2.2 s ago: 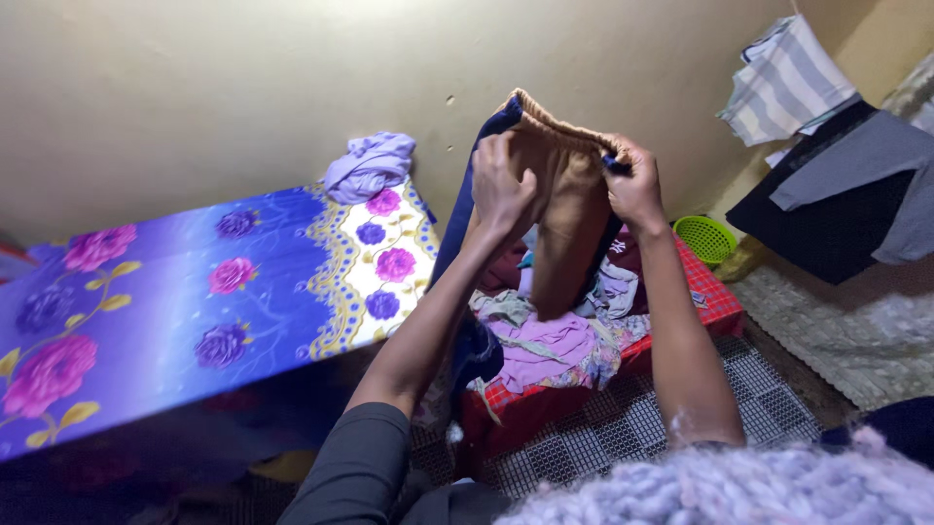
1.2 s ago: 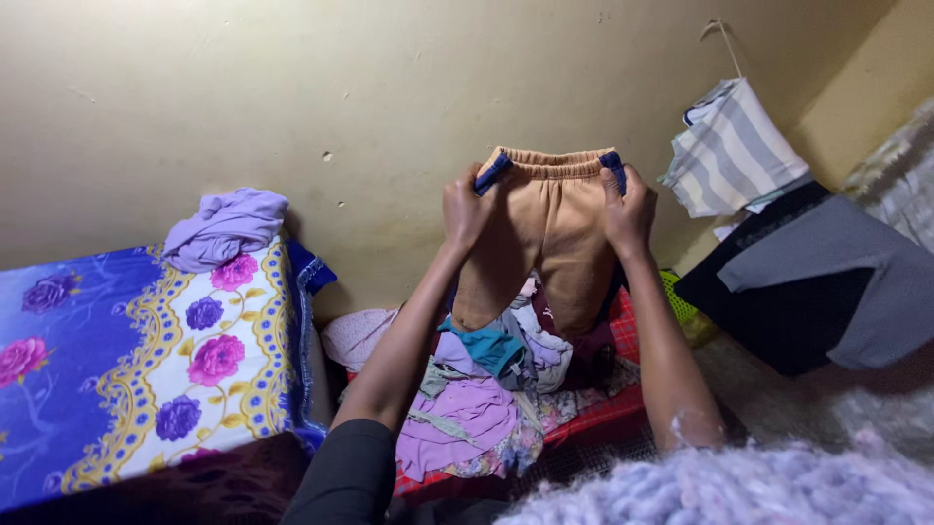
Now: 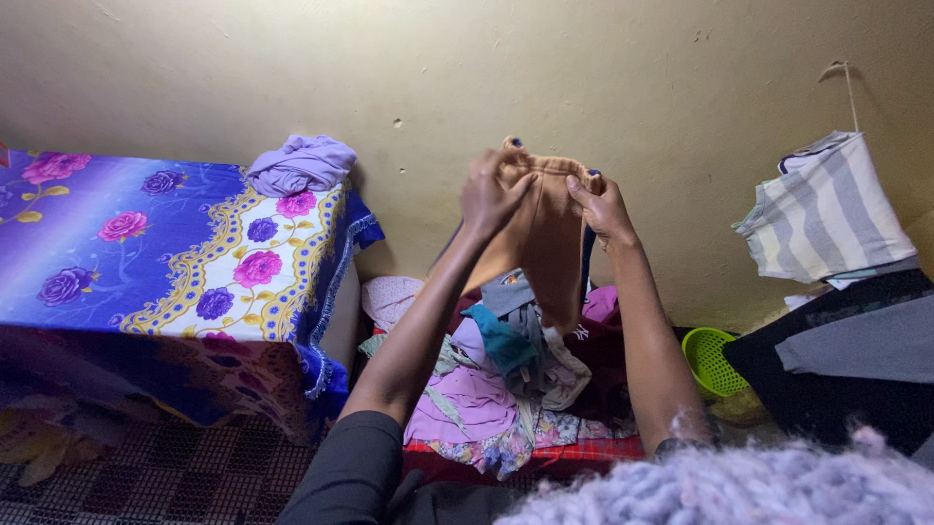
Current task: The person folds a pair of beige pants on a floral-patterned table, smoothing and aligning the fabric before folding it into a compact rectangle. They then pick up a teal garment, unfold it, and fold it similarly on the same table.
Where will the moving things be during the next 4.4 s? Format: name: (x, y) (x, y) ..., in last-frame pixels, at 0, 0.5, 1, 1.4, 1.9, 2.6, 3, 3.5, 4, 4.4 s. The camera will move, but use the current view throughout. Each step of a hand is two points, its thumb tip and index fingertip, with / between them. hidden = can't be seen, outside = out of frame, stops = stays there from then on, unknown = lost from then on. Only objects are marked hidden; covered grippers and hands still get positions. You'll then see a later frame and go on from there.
beige pants with navy side stripes: (544, 226) (538, 237) (538, 222) (547, 238) (600, 259) (742, 328) (845, 384) (908, 368) (802, 367) (826, 386)
left hand: (531, 181)/(518, 162) (507, 184)/(491, 173) (511, 165)/(495, 155) (503, 179)/(510, 155) (554, 202)/(561, 192) (758, 251)/(750, 243) (900, 307)/(897, 296) outside (741, 321)/(732, 298) (646, 332)/(634, 319)
right hand: (568, 179)/(570, 188) (570, 171)/(578, 187) (590, 172)/(602, 181) (612, 188)/(623, 193) (680, 238)/(686, 235) (923, 342)/(922, 340) outside outside (881, 344)/(922, 341) (856, 348)/(909, 333)

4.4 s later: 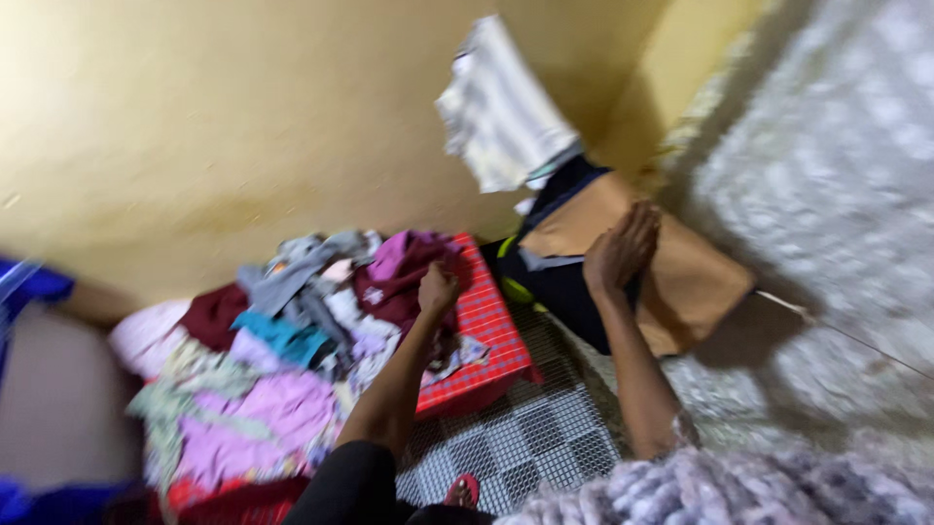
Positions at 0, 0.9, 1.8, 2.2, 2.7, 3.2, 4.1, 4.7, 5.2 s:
small teal pants: (280, 337) (280, 337) (241, 386) (239, 373) (206, 379) (145, 382) outside outside outside
light grey garment: (346, 245) (346, 245) (346, 245) (346, 245) (349, 261) (337, 254) outside outside outside
left hand: (454, 277)/(443, 267) (283, 410)/(262, 408) (300, 392)/(295, 396) (279, 389)/(276, 395) (262, 398)/(253, 406) (221, 362)/(204, 368) outside outside outside
right hand: (608, 230)/(638, 201) (320, 384)/(319, 373) (365, 377)/(362, 379) (378, 338)/(382, 325) (372, 315)/(372, 312) (343, 221)/(344, 208) outside outside outside

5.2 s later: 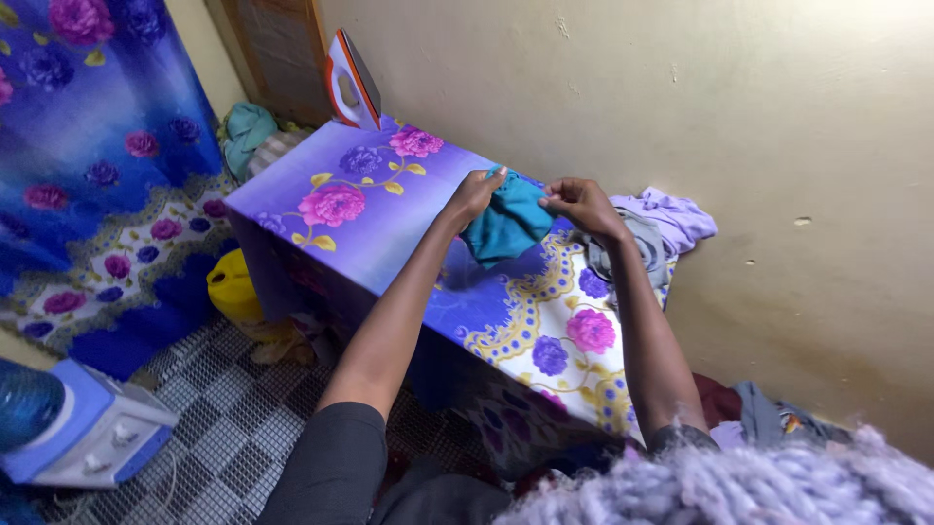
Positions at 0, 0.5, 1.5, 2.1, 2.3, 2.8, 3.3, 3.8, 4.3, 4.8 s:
small teal pants: (508, 222) (501, 196) (467, 194) (482, 190) (486, 174) (508, 188) (519, 126) (485, 223) (483, 224) (483, 234)
left hand: (503, 170)/(512, 190) (475, 176)/(469, 163) (498, 154)/(493, 141) (468, 144)/(460, 136) (475, 132)/(476, 104) (493, 146)/(496, 131) (468, 109)/(475, 111) (444, 242)/(448, 237) (449, 248)/(447, 240) (439, 253)/(438, 242)
right hand: (542, 205)/(541, 194) (553, 161)/(555, 164) (501, 156)/(519, 126) (519, 167)/(539, 150) (523, 160)/(537, 133) (553, 165)/(559, 153) (570, 156)/(567, 145) (521, 267)/(517, 259) (502, 258)/(511, 262) (492, 273)/(500, 280)

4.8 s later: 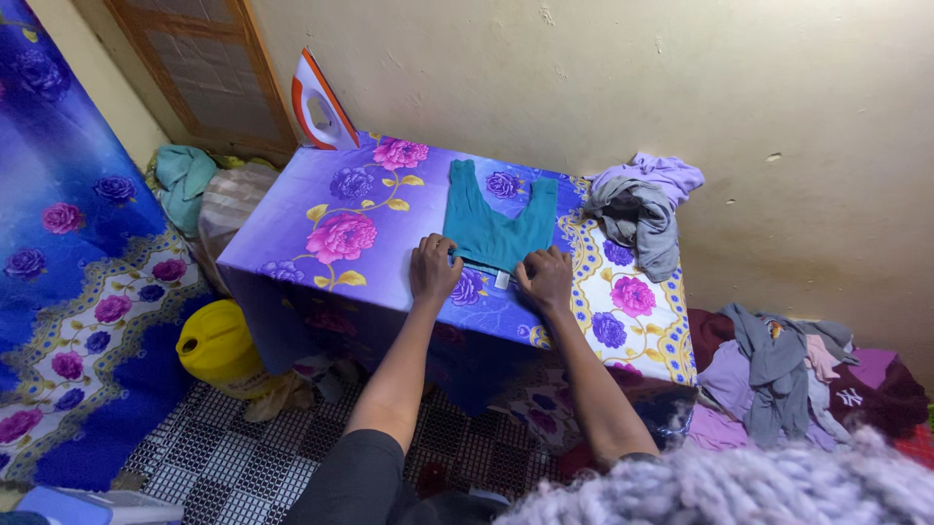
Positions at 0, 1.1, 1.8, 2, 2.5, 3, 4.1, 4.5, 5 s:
small teal pants: (498, 229) (423, 237) (438, 235) (442, 231) (441, 215) (455, 222) (454, 236) (463, 240) (458, 228)
left hand: (456, 259)/(453, 248) (359, 212)/(356, 209) (396, 215)/(384, 203) (401, 208)/(389, 192) (408, 191)/(394, 177) (428, 208)/(405, 180) (407, 229)/(398, 214) (409, 230)/(400, 224) (408, 229)/(398, 227)
right hand: (517, 264)/(527, 270) (543, 254)/(548, 260) (546, 242)/(553, 248) (533, 216)/(538, 218) (469, 183)/(479, 184) (512, 203)/(519, 206) (471, 236)/(470, 225) (488, 231)/(503, 216) (440, 215)/(451, 194)

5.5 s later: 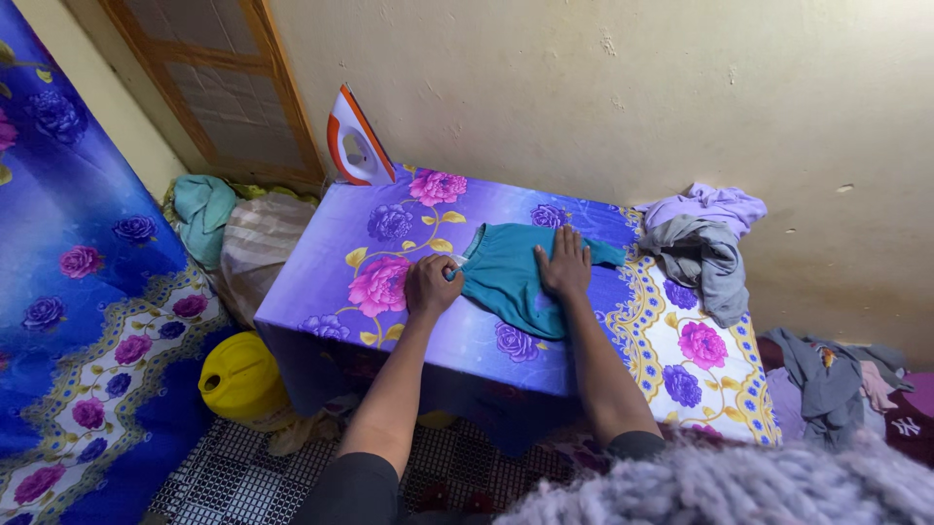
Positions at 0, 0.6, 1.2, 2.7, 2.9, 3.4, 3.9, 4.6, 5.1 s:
small teal pants: (520, 273) (516, 272) (516, 268) (522, 264) (521, 265) (518, 267) (519, 266) (511, 267) (532, 172)
left hand: (457, 271)/(451, 274) (469, 229)/(456, 239) (485, 217)/(474, 219) (480, 217)/(470, 224) (480, 217)/(469, 222) (485, 223)/(472, 226) (485, 222)/(472, 224) (526, 216)/(522, 203) (452, 161)/(437, 169)
right hand: (537, 247)/(563, 226) (539, 249)/(566, 228) (538, 242)/(566, 223) (603, 243)/(616, 247) (615, 237)/(624, 238) (561, 242)/(562, 239) (588, 241)/(601, 234) (525, 230)/(532, 207) (580, 141)/(579, 133)

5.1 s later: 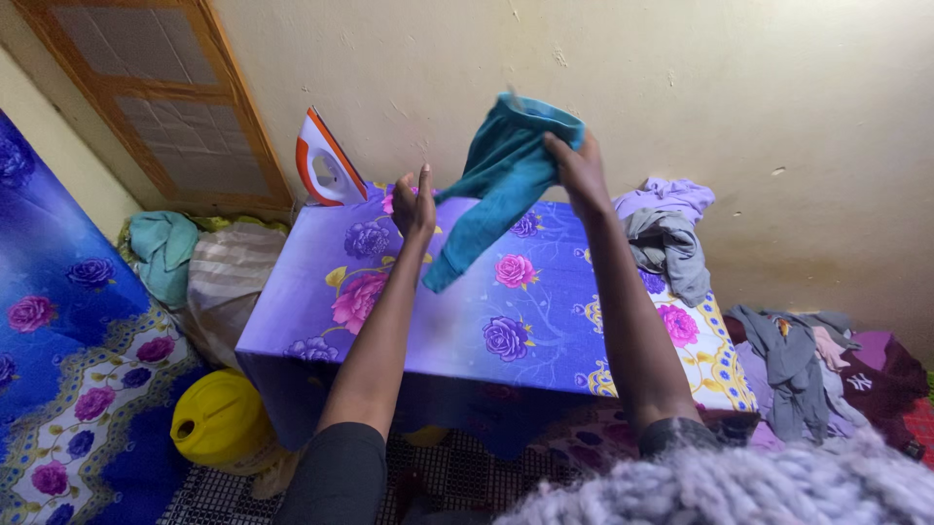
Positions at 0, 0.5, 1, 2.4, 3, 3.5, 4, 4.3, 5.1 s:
small teal pants: (506, 172) (520, 265) (518, 275) (511, 270) (518, 272) (512, 270) (512, 270) (510, 268) (519, 266)
left hand: (427, 169)/(412, 178) (502, 254)/(479, 232) (506, 278)/(501, 276) (451, 216)/(439, 212) (523, 254)/(516, 229) (487, 231)/(467, 213) (491, 238)/(476, 213) (487, 239)/(466, 214) (495, 238)/(469, 213)
right hand: (549, 139)/(546, 132) (574, 273)/(591, 272) (526, 247)/(527, 242) (522, 246)/(542, 223) (531, 247)/(543, 227) (531, 247)/(544, 226) (532, 245)/(544, 225) (528, 242)/(541, 221) (543, 245)/(564, 226)

